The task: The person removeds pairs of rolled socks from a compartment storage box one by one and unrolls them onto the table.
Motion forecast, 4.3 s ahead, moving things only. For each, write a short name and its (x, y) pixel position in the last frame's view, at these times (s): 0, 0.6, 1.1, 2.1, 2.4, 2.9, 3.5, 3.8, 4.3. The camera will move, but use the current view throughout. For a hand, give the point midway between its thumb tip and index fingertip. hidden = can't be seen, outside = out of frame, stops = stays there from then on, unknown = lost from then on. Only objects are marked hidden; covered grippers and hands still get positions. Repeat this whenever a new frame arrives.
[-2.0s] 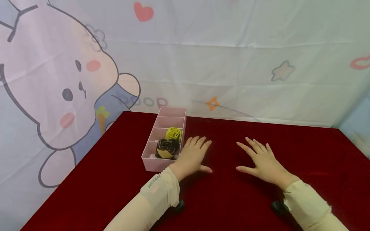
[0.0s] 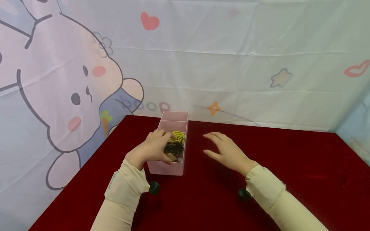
left hand: (174, 149) (164, 150) (160, 151) (159, 151) (159, 151) (159, 151) (159, 151) (159, 151) (163, 148)
right hand: (202, 142) (191, 142) (176, 144) (167, 149) (168, 149) (170, 148) (170, 143) (172, 140) (178, 138)

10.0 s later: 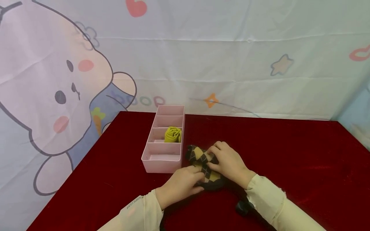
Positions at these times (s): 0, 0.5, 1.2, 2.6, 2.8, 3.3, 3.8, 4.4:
brown and yellow argyle sock: (206, 168) (205, 166) (205, 163) (205, 162) (205, 161) stops
right hand: (206, 157) (207, 150) (206, 145) (209, 143) (209, 140) stops

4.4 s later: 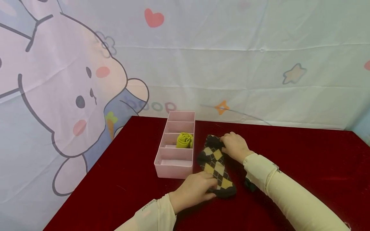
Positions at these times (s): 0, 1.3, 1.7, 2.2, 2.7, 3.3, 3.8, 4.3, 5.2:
brown and yellow argyle sock: (216, 165) (215, 164) (215, 162) (216, 161) (216, 160) (216, 159) (216, 157) (222, 157) (238, 157)
left hand: (211, 189) (211, 189) (211, 189) (212, 188) (211, 186) (210, 180) (212, 176) (216, 174) (232, 178)
right hand: (218, 143) (220, 134) (220, 132) (221, 131) (221, 133) (220, 132) (221, 130) (226, 128) (237, 129)

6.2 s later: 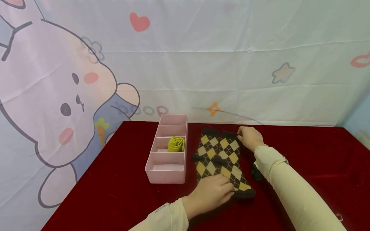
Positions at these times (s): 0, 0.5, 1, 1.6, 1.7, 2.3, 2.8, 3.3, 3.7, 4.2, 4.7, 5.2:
brown and yellow argyle sock: (231, 163) (231, 166) (232, 167) (234, 188) stops
left hand: (229, 187) (226, 192) (226, 188) (211, 170) (208, 167) (183, 160) (170, 158) (162, 159) stops
right hand: (234, 135) (234, 136) (235, 134) (229, 129) (226, 129) (203, 135) (183, 138) (176, 141) (175, 142) (173, 142) (175, 144) (176, 140)

